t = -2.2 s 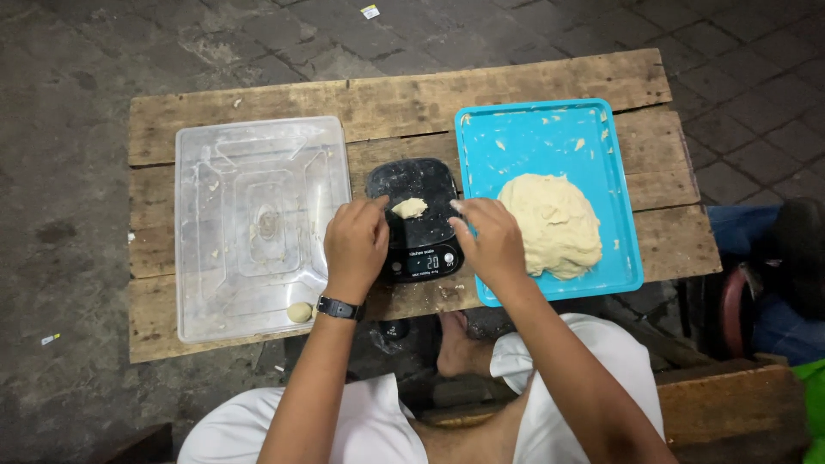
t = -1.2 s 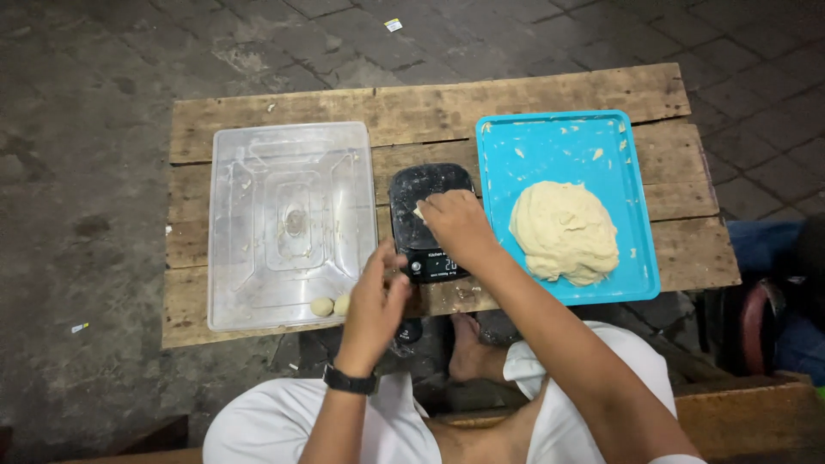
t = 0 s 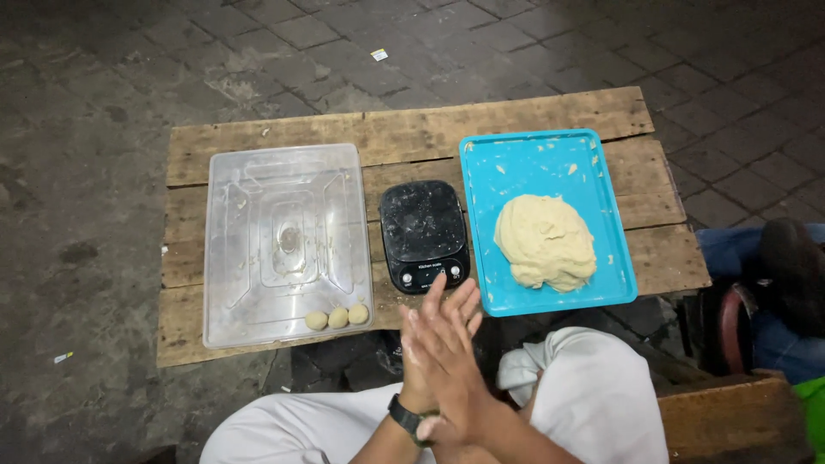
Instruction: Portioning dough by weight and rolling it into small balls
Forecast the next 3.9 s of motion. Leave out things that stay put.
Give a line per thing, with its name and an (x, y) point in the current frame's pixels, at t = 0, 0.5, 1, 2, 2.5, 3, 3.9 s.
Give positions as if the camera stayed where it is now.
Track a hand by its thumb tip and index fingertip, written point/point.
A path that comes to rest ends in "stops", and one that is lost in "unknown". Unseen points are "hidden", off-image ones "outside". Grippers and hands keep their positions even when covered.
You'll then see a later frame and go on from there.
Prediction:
small dough portion: hidden (465, 368) (473, 362) hidden hidden (466, 342) hidden
left hand: (414, 308)/(453, 277) (469, 328)/(473, 302) (459, 347)/(466, 319) (481, 316)/(465, 296) (463, 330)/(475, 306) (451, 326)/(480, 305) (446, 320)/(498, 317)
right hand: (457, 362)/(462, 285) (468, 363)/(472, 279) (475, 386)/(481, 296) (422, 439)/(405, 341) (455, 366)/(463, 287) (450, 338)/(461, 285) (461, 340)/(482, 283)

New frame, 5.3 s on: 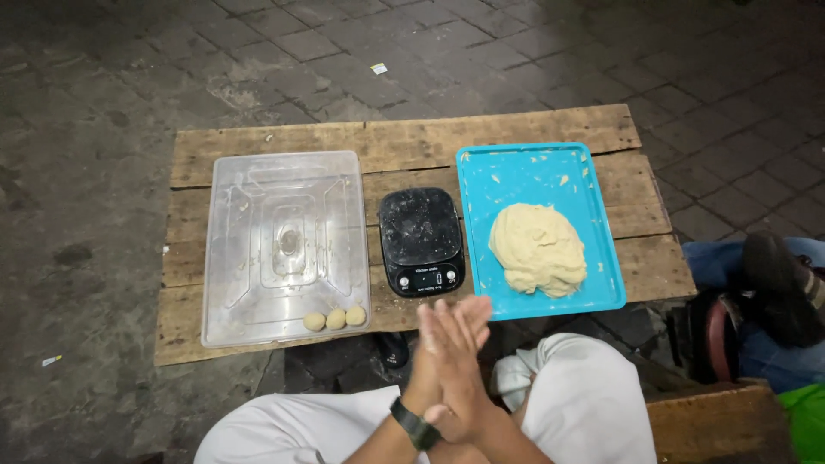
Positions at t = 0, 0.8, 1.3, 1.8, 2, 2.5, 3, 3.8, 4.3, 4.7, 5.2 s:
small dough portion: hidden hidden hidden (439, 347) (429, 341) (409, 329) (394, 320) (289, 317) stops
left hand: (435, 329)/(468, 293) (418, 354)/(447, 295) (421, 324)/(464, 300) (414, 355)/(437, 295) (391, 328)/(424, 287) (413, 379)/(417, 310) (376, 292)/(398, 292) (292, 326)/(294, 308) (284, 327)/(277, 294) (241, 361)/(265, 351) (250, 351)/(283, 331)
right hand: (428, 412)/(417, 322) (454, 351)/(466, 276) (433, 397)/(450, 302) (431, 385)/(442, 291) (422, 397)/(436, 308) (438, 379)/(454, 304) (492, 347)/(506, 294) (483, 346)/(499, 304) (580, 318)/(598, 308) (648, 288)/(609, 277) (649, 282)/(607, 269)

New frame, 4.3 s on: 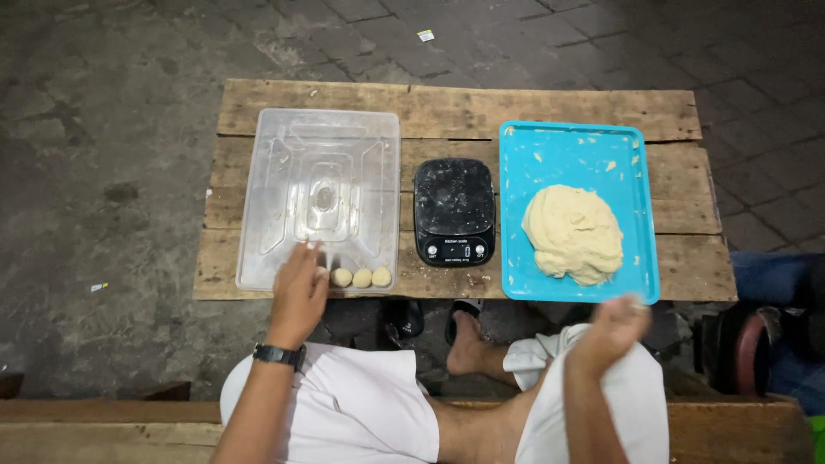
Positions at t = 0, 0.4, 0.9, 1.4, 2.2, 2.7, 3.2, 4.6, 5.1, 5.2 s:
left hand: (316, 277)/(312, 245) (273, 305)/(294, 300) (283, 295)/(313, 282) (276, 292)/(314, 292) (271, 293)/(310, 289) (398, 353)/(427, 357) unknown
right hand: (611, 306)/(631, 299) (686, 286)/(645, 272) (691, 279)/(646, 262) (690, 280)/(645, 271) (692, 281)/(647, 269) (694, 286)/(719, 284) (607, 262)/(627, 239) (608, 258)/(619, 233) (613, 253)/(609, 248) (623, 268)/(616, 265)

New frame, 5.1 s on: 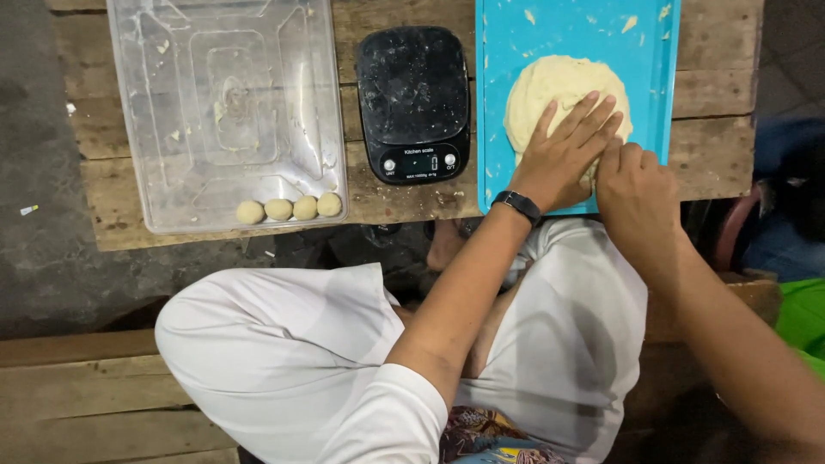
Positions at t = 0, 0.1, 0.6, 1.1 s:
left hand: (580, 165)/(620, 115) (580, 177)/(623, 119) (590, 166)/(626, 115) (599, 182)/(627, 117)
right hand: (622, 163)/(618, 156) (632, 180)/(623, 176) (623, 196)/(622, 204) (607, 185)/(632, 189)

